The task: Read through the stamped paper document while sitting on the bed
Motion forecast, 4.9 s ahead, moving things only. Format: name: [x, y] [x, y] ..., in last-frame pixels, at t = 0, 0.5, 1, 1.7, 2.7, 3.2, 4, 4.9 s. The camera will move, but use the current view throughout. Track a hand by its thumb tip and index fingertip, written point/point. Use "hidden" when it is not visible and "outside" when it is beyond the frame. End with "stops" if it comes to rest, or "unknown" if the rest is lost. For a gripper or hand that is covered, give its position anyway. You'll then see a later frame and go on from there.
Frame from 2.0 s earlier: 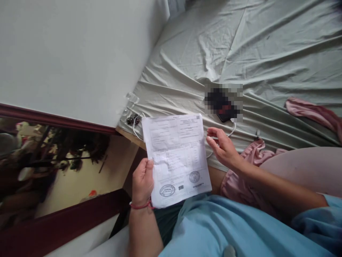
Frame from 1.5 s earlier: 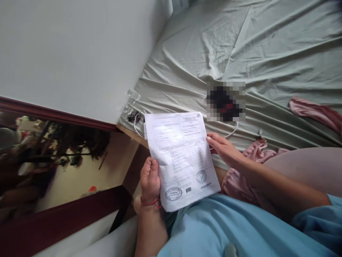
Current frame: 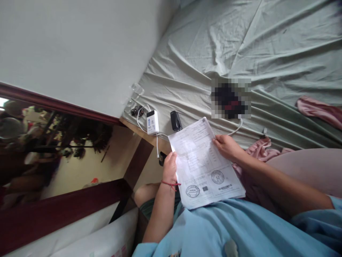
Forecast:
stamped white paper document: [204, 164] [206, 158] [207, 156] [208, 154] [199, 147] [196, 142] stops
left hand: [179, 151]/[180, 151] [177, 150]/[177, 153] [167, 139]/[172, 125] [172, 136]/[177, 124] unknown
right hand: [213, 140]/[217, 146] [216, 137]/[217, 142] [216, 136]/[217, 142] [216, 134]/[221, 140] [217, 129]/[213, 132] [215, 130]/[218, 136] [217, 133]/[216, 135] [215, 137]/[212, 133]

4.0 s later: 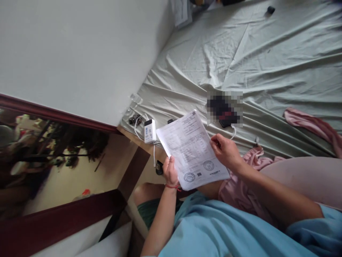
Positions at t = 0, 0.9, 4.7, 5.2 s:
right hand: [212, 143]/[211, 144] [210, 146]/[208, 142] [201, 199]/[183, 179] [203, 210]/[184, 191]

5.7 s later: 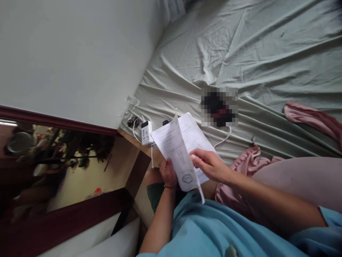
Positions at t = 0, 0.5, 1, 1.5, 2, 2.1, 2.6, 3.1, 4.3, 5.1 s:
right hand: [191, 156]/[190, 162] [202, 147]/[201, 136] [203, 149]/[202, 137] [202, 143]/[201, 145] [204, 142]/[205, 149] [204, 142]/[205, 149] [204, 142]/[203, 143] [205, 146]/[206, 139] [208, 145]/[209, 147] [204, 146]/[205, 146]

